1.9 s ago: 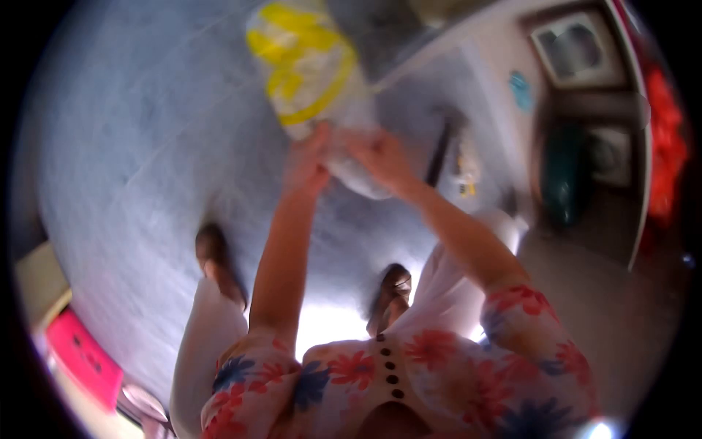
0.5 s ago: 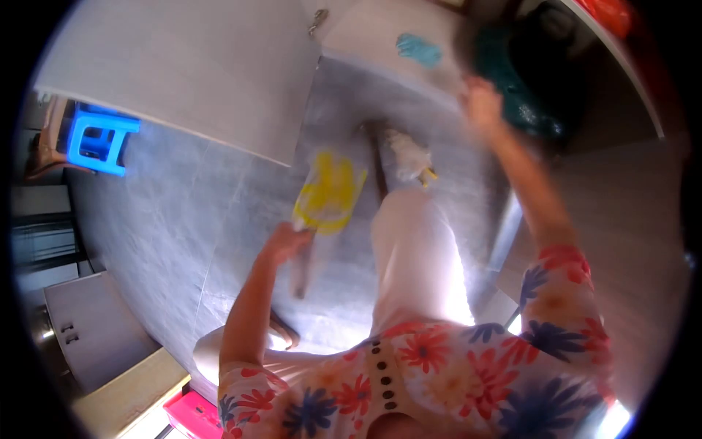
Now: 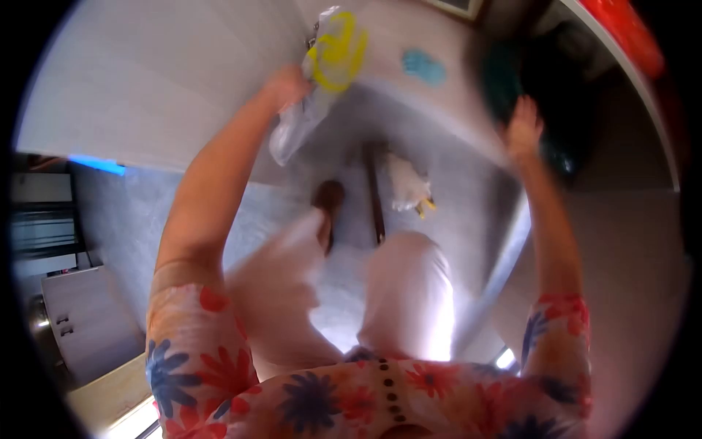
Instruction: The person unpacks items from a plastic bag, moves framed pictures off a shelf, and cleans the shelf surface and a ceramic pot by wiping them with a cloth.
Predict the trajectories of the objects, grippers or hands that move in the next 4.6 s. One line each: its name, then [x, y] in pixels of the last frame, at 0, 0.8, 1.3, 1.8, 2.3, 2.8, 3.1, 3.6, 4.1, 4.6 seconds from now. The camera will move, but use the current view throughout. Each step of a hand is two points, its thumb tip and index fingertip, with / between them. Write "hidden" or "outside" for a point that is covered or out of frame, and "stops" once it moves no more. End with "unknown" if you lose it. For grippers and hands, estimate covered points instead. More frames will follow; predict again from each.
clear plastic bag with yellow print: [324, 71] outside outside outside outside outside outside [353, 5] stops
light blue cloth: [423, 67] [423, 67] [423, 67] [423, 67] [423, 67] [423, 67] [423, 67] [431, 55] [420, 14] [433, 92]
left hand: [311, 89]/[299, 90] [345, 19]/[346, 20] [357, 4]/[359, 5] [359, 1]/[360, 1] [361, 9]/outside [356, 20]/[355, 11] [359, 21]/[359, 16] [429, 57]/[430, 51] [430, 25]/[428, 14] [424, 96]/[423, 95]
right hand: [504, 123]/[522, 97] [501, 115]/[517, 85] [500, 112]/[515, 81] unknown

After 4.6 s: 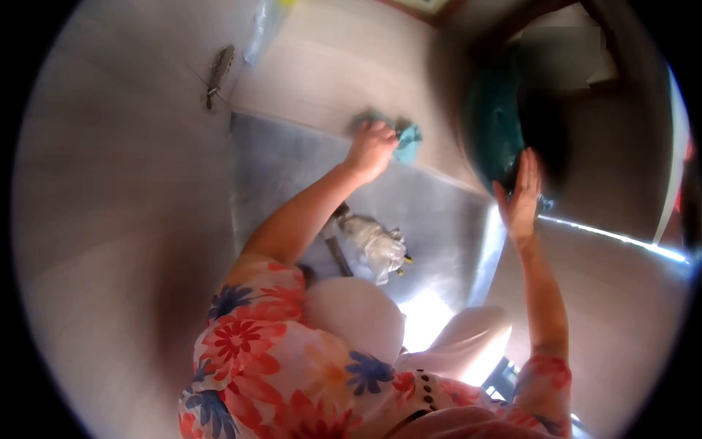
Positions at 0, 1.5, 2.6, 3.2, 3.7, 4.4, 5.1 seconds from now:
light blue cloth: [399, 138] [400, 189] stops
yellow-handled tool wrapped in plastic: [376, 245] [393, 256] [316, 92] [306, 61] [295, 58] [311, 47] [285, 23]
left hand: [390, 148]/[390, 148] [383, 247]/[392, 237] [313, 73]/[322, 63] [319, 89]/[300, 76] [294, 80]/[287, 61] [306, 65]/[306, 44] [288, 50]/[289, 32]

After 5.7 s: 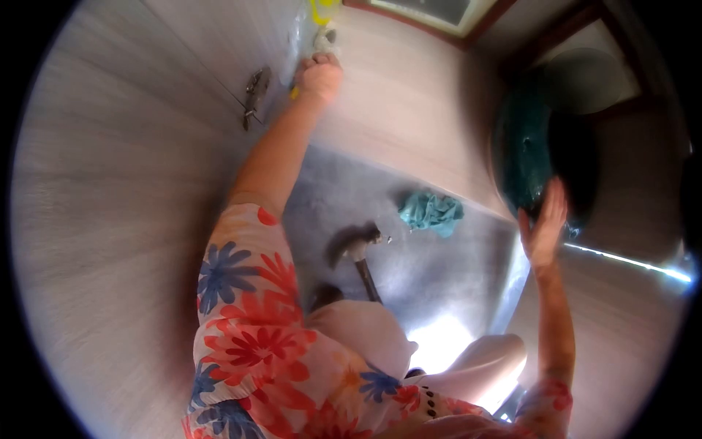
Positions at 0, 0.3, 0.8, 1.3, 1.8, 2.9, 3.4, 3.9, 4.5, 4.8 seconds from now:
yellow-handled tool wrapped in plastic: [321, 46] [326, 26] [327, 25] [329, 31] [329, 28] hidden hidden hidden hidden [359, 27]
claw hammer: [365, 277] [365, 277] [365, 277] [365, 277] [365, 277] [367, 278] [367, 287] [362, 284] [378, 272] [400, 201]
left hand: [326, 72]/[324, 59] [333, 46]/[332, 33] [326, 37]/[323, 27] [337, 51]/[333, 44] [336, 43]/[331, 36] [349, 257]/[345, 243] [335, 254]/[333, 248] [327, 255]/[326, 250] [355, 297]/[350, 295] [416, 241]/[422, 241]

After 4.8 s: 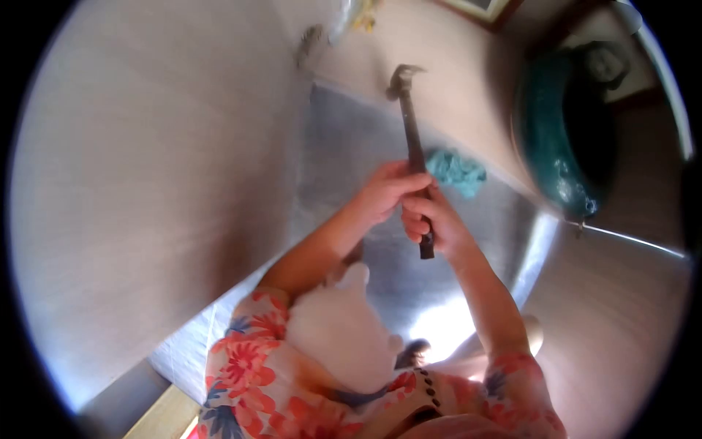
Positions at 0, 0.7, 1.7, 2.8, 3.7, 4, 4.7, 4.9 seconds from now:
claw hammer: [412, 143] [428, 75] outside outside outside outside [358, 9] [354, 15]
left hand: [424, 177]/[430, 179] [435, 112]/[447, 103] [372, 15]/[371, 12] [371, 9]/[360, 9] [365, 12]/[362, 7] [364, 16]/[361, 11] outside outside
right hand: [408, 199]/[411, 196] [424, 145]/[425, 144] [551, 144]/[558, 124] [547, 149]/[559, 125] unknown

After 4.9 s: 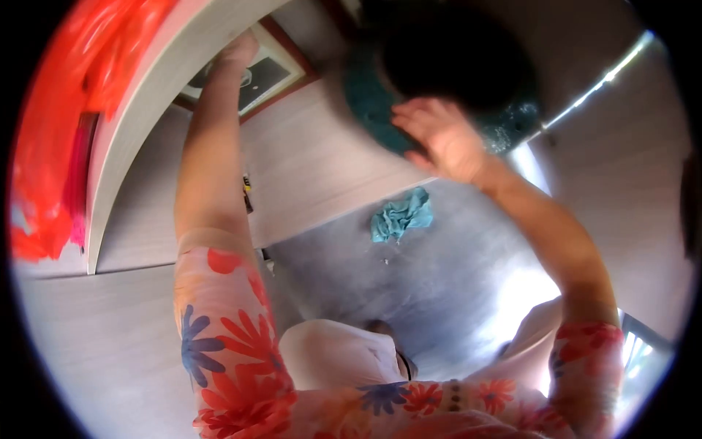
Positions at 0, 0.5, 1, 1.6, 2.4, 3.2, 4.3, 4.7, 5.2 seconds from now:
light blue cloth: [401, 215] [401, 215] [401, 215] [401, 215] [264, 211] [352, 141] [313, 163] stops
large green ceramic pot: [448, 75] [448, 75] [448, 75] [448, 75] [448, 75] [448, 75] [446, 77] [439, 82] [431, 118]
left hand: [241, 29]/outside [241, 27]/outside [310, 91]/[312, 59] [409, 257]/[411, 239] [265, 219]/[260, 214] [355, 163]/[355, 147] [369, 61]/[351, 66] [371, 70]/[361, 72] [349, 163]/[327, 150]
right hand: [419, 152]/[402, 120] [418, 149]/[401, 121] [415, 153]/[398, 119] [406, 153]/[384, 123] [391, 154]/[371, 124] [413, 159]/[395, 126] [510, 71]/[513, 79] [503, 75]/[509, 89] [518, 125]/[531, 102]

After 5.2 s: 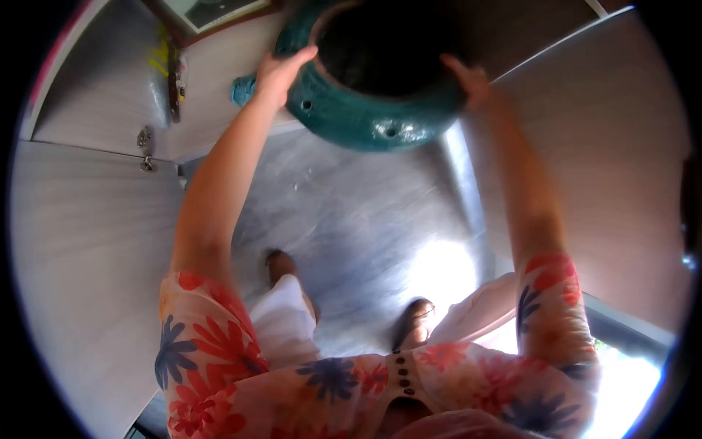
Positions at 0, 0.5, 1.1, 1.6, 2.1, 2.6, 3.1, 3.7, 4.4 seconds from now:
light blue cloth: [244, 90] [244, 90] [244, 90] [244, 90] [244, 90] [303, 48] [376, 27] [438, 109] [409, 120]
large green ceramic pot: [375, 57] [388, 146] [412, 202] [413, 207] [414, 207] [413, 202] [428, 189] [421, 197] [409, 201]
left hand: [317, 49]/[291, 51] [321, 136]/[297, 122] [358, 192]/[332, 171] [362, 204]/[339, 180] [328, 148]/[318, 147] [327, 51]/[309, 43] [391, 30]/[381, 19] [427, 108]/[439, 110] [405, 110]/[417, 110]
right hand: [443, 61]/[454, 62] [461, 157]/[472, 146] [469, 226]/[478, 214] [461, 233]/[475, 221] [490, 206]/[477, 206] [484, 180]/[474, 188] stops

